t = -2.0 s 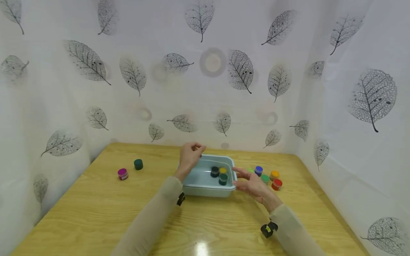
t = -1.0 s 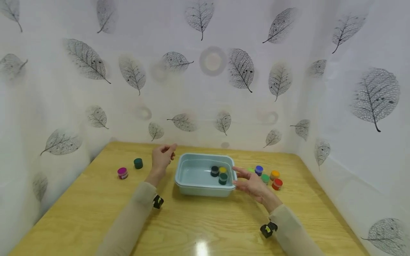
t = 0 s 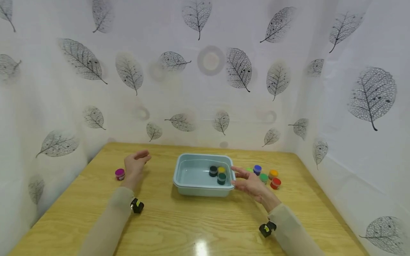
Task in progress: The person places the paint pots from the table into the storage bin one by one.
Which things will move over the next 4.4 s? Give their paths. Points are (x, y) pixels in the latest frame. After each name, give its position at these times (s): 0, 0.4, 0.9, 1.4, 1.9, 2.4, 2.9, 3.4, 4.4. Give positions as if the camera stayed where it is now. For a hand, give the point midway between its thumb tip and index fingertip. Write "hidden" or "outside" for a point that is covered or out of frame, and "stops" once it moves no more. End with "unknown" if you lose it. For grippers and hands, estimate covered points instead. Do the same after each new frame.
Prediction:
dark teal paint pot: (136, 165) (136, 165) (138, 164) (141, 165) (143, 166) (148, 166) (152, 161) (158, 158) (183, 167)
left hand: (148, 154) (137, 154) (138, 160) (140, 163) (143, 164) (149, 163) (155, 158) (161, 158) (184, 167)

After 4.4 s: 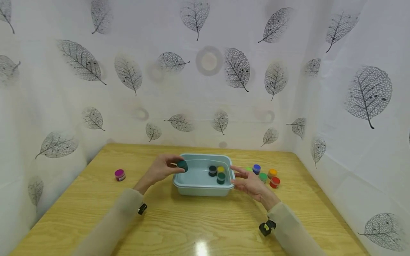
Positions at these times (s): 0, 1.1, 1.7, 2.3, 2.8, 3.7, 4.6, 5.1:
dark teal paint pot: (183, 166) (202, 170) (206, 173) (210, 175) (212, 176) stops
left hand: (184, 167) (205, 170) (208, 173) (212, 176) (214, 177) (213, 177) (213, 173) (209, 164)

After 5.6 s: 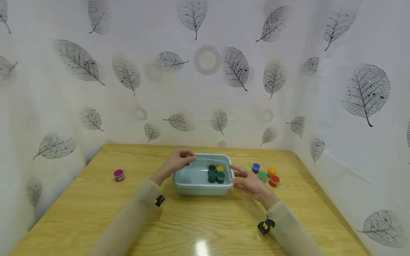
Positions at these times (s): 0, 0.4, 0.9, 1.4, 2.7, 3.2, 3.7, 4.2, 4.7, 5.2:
magenta paint pot: (119, 175) (119, 175) (119, 175) hidden (119, 174) (121, 174) (129, 169) (142, 160) (161, 157) (169, 153)
left hand: (195, 159) (184, 163) (170, 167) (149, 170) (122, 174) (123, 174) (133, 169) (145, 160) (164, 157) (172, 153)

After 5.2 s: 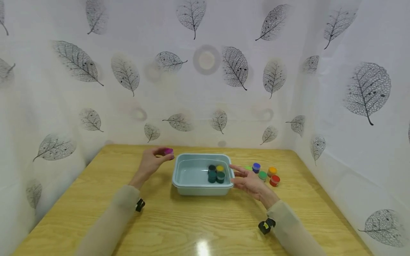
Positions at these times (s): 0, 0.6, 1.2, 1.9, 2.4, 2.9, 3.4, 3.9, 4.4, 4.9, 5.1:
magenta paint pot: (168, 154) (180, 157) (190, 160) (197, 164) (200, 164) (203, 167) stops
left hand: (172, 153) (184, 157) (192, 160) (200, 163) (203, 165) (205, 169) (204, 170) (205, 171) (204, 170) (203, 167) (201, 164)

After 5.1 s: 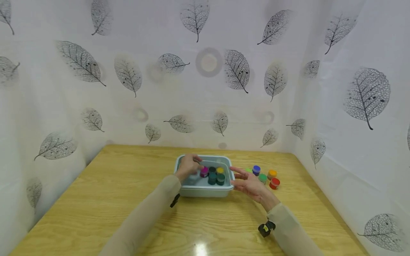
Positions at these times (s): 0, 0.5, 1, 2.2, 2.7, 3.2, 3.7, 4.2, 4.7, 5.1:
left hand: (202, 165) (201, 160) (197, 163) (177, 171) stops
right hand: (231, 174) (232, 175) (235, 175) (258, 168) (268, 170) (273, 177) (274, 183) (274, 186) (273, 187) (268, 180)

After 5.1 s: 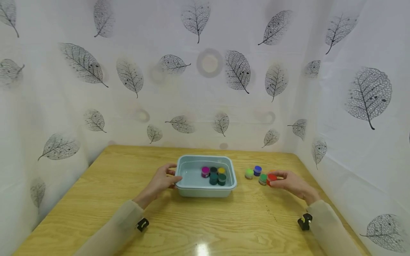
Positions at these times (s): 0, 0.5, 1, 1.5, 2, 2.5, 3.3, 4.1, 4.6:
red paint pot: (272, 180) (261, 179) (252, 176) (242, 177) (233, 173) (226, 171) (212, 173) (206, 175) (206, 178)
right hand: (270, 180) (259, 181) (248, 177) (238, 177) (230, 175) (222, 173) (209, 174) (204, 177) (203, 179)

